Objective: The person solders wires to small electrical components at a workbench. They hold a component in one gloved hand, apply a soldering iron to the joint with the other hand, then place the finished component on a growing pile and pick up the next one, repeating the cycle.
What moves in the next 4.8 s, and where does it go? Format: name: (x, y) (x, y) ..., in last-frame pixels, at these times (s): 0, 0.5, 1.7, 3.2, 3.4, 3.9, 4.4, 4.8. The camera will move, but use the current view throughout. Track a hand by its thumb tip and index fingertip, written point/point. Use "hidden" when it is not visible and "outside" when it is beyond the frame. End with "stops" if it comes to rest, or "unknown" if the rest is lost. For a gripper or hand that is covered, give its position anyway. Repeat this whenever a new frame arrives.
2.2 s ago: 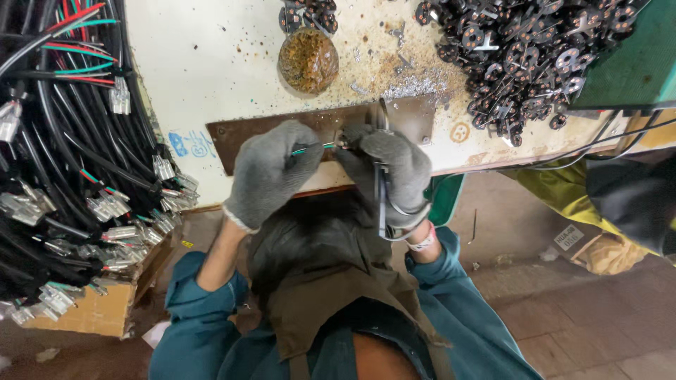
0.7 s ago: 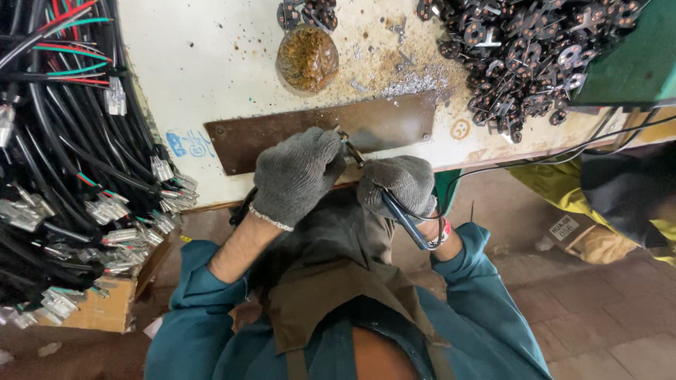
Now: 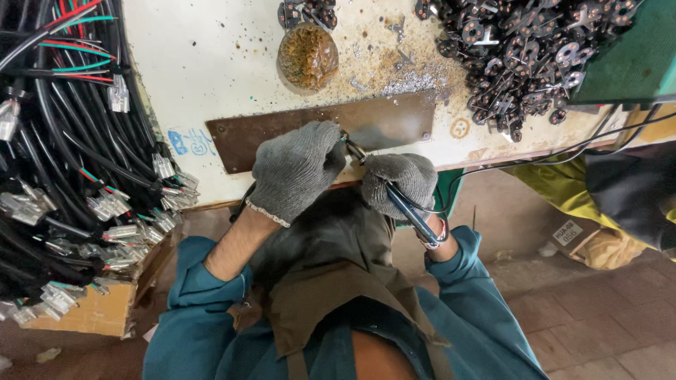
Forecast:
blue-handled soldering iron: (392, 192) (392, 196) (410, 175) (396, 181) (396, 184) (396, 170) (409, 183) (402, 172)
black cable with red and green wires: (252, 190) (252, 191) (251, 188) (277, 195) (285, 191) (280, 184) (269, 175) (240, 119)
small round black switch component: (342, 136) (342, 137) (340, 138) (333, 144) (336, 144) (329, 134) (305, 122) (270, 28)
left hand: (340, 151)/(336, 137) (341, 150)/(332, 146) (335, 146)/(330, 150) (331, 177)/(330, 168) (335, 172)/(329, 166) (331, 160)/(327, 155) (325, 150)/(314, 142) (290, 58)/(281, 60)
right hand: (368, 173)/(371, 164) (370, 172)/(374, 178) (394, 176)/(395, 172) (347, 177)/(380, 160) (346, 175)/(363, 166) (352, 157)/(380, 141) (362, 166)/(394, 161) (368, 158)/(382, 144)

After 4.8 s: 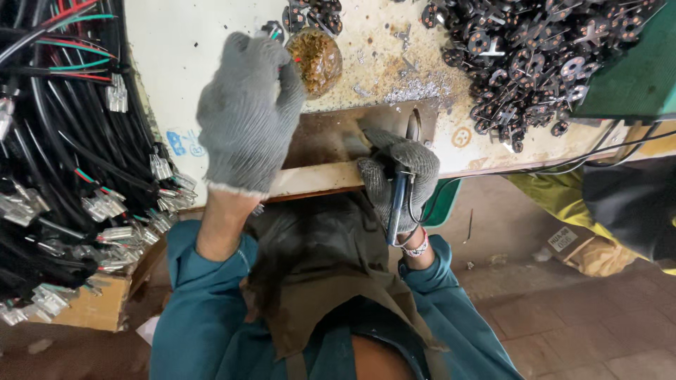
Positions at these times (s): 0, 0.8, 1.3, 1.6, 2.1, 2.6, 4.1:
blue-handled soldering iron: (401, 177) (382, 177) (382, 175) (383, 174) (391, 201) (393, 200) (384, 202)
black cable with red and green wires: (241, 121) (278, 181) (279, 179) (280, 179) (282, 180) stops
small round black switch component: (274, 31) (342, 148) stops
left hand: (293, 61)/(284, 64) (333, 166)/(333, 155) (335, 160)/(329, 150) (333, 165)/(330, 149) (337, 157)/(331, 149) (338, 159)/(333, 153) (340, 167)/(334, 153)
right hand: (368, 162)/(382, 149) (349, 162)/(365, 149) (342, 165)/(358, 147) (345, 169)/(370, 145) (369, 185)/(373, 176) (369, 182)/(369, 175) (362, 189)/(365, 180)

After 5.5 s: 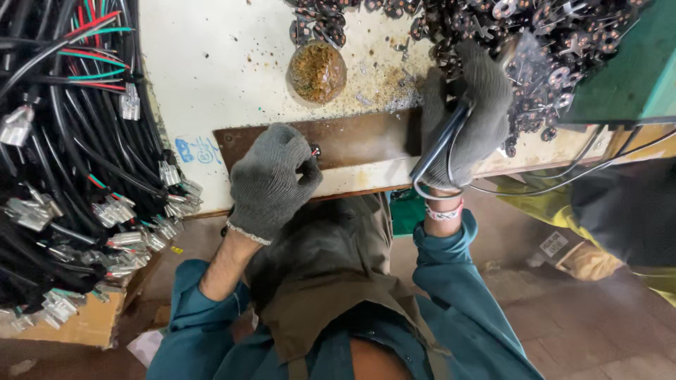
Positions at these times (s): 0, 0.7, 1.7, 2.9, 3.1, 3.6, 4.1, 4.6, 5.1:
blue-handled soldering iron: (463, 111) (413, 180) (355, 186) (397, 173) (407, 165) (402, 172) (397, 171) (430, 185) (390, 202)
black cable with red and green wires: (264, 188) (264, 184) (265, 188) (282, 199) hidden hidden hidden hidden hidden
small round black switch component: (315, 152) (314, 150) (315, 153) (336, 177) hidden hidden hidden hidden hidden
small round black switch component: hidden (375, 135) (350, 138) stops
black cable with red and green wires: hidden hidden hidden hidden hidden hidden (73, 182) (324, 222) (284, 210)
left hand: (309, 160)/(304, 158) (305, 157)/(304, 153) (310, 161)/(301, 160) (292, 198)/(292, 179) (275, 181)/(281, 155) (102, 167)/(66, 163) (85, 234)/(56, 208) (310, 234)/(310, 223) (327, 202)/(329, 188)
right hand: (434, 67)/(473, 53) (384, 151)/(404, 149) (357, 179)/(348, 162) (365, 164)/(391, 148) (379, 155)/(405, 142) (375, 159)/(400, 147) (368, 153)/(391, 142) (405, 166)/(422, 162) (343, 184)/(361, 178)

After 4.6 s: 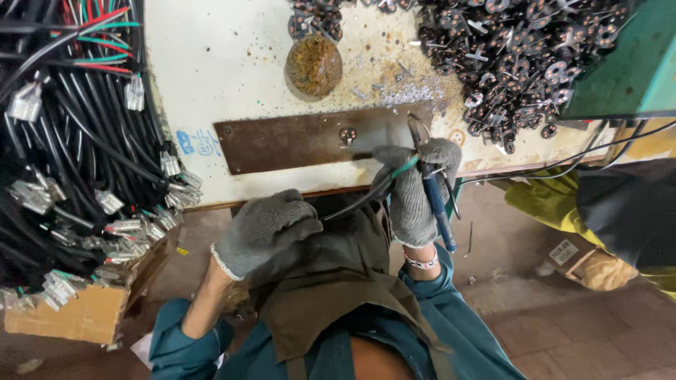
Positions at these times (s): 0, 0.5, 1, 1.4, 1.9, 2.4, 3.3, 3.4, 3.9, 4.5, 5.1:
blue-handled soldering iron: (429, 182) (390, 200) (373, 192) (370, 196) (397, 187) (404, 187) (374, 178) (394, 184) (393, 197) (391, 199) (382, 203)
black cable with red and green wires: (323, 218) (283, 205) (258, 199) (262, 202) (286, 208) (296, 204) (276, 188) (278, 186) (282, 186) (285, 186) (274, 198)
left hand: (310, 232)/(310, 220) (326, 197)/(329, 185) (300, 187)/(301, 176) (297, 181)/(299, 178) (330, 191)/(326, 183) (341, 182)/(340, 179) (324, 155)/(318, 151) (333, 156)/(328, 153) (335, 157)/(328, 149) (341, 157)/(339, 143) (341, 161)/(338, 146)
right hand: (405, 163)/(421, 159) (343, 181)/(360, 175) (326, 180)/(348, 168) (326, 189)/(357, 166) (351, 195)/(383, 164) (353, 181)/(376, 169) (340, 166)/(364, 150) (357, 173)/(380, 157) (366, 183)/(377, 174) (364, 182)/(366, 176) (364, 185)/(360, 179)

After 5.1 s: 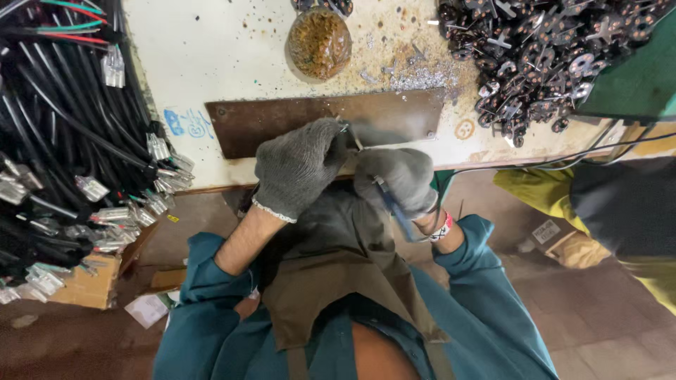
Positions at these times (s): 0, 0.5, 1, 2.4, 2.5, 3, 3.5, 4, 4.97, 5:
blue-handled soldering iron: (380, 188) (385, 187) (452, 186) (408, 182) (398, 184) (439, 160) (413, 149) (393, 184) (400, 169) (400, 167)
black cable with red and green wires: (269, 179) (276, 173) (277, 170) (277, 171) (277, 171) (278, 171) (278, 173) (280, 172) (288, 182) (290, 181)
left hand: (341, 143)/(338, 127) (340, 142)/(336, 128) (338, 128)/(337, 127) (339, 135)/(334, 133) (341, 136)/(332, 134) (339, 137)/(339, 127) (342, 141)/(338, 129) (338, 130)/(329, 128) (334, 162)/(333, 152) (334, 160)/(333, 152)
right hand: (363, 168)/(359, 163) (356, 171)/(364, 162) (414, 148)/(414, 144) (377, 165)/(390, 139) (375, 169)/(389, 141) (416, 143)/(406, 135) (388, 124)/(396, 112) (353, 155)/(365, 154) (354, 163)/(364, 151) (354, 163)/(367, 149)

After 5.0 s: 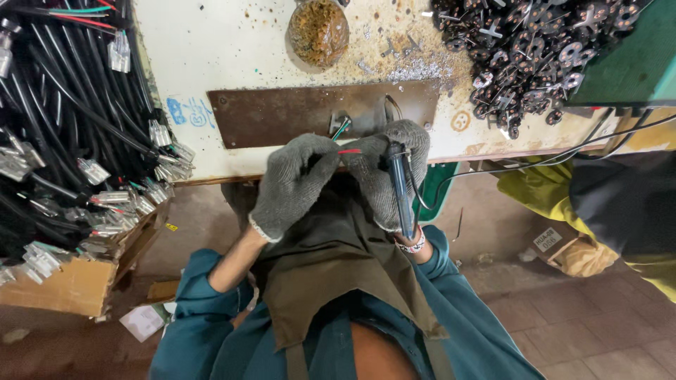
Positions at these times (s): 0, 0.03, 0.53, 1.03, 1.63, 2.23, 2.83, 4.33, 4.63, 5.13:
blue-handled soldering iron: (398, 167) (398, 165) (397, 162) (405, 169) (415, 161) (390, 169) (391, 161) (390, 156) (397, 185) (386, 193)
small round black switch component: (341, 122) (341, 121) (337, 118) (350, 128) (263, 2) (340, 132) (348, 128) stops
black cable with red and green wires: (287, 179) (289, 178) (285, 173) (303, 187) (235, 114) (283, 185) (283, 166) stops
left hand: (333, 158)/(332, 148) (333, 156)/(332, 148) (333, 155)/(329, 147) (348, 158)/(347, 159) (286, 60)/(279, 57) (340, 171)/(333, 164) (338, 142)/(337, 134) (343, 134)/(336, 128) (343, 136)/(336, 131) (343, 143)/(340, 136)
right hand: (352, 161)/(363, 149) (353, 161)/(366, 147) (362, 145)/(356, 129) (363, 156)/(367, 147) (388, 138)/(424, 131) (363, 157)/(376, 146) (357, 142)/(364, 126) (355, 149)/(380, 134) (369, 171)/(381, 159) (369, 184)/(365, 172)

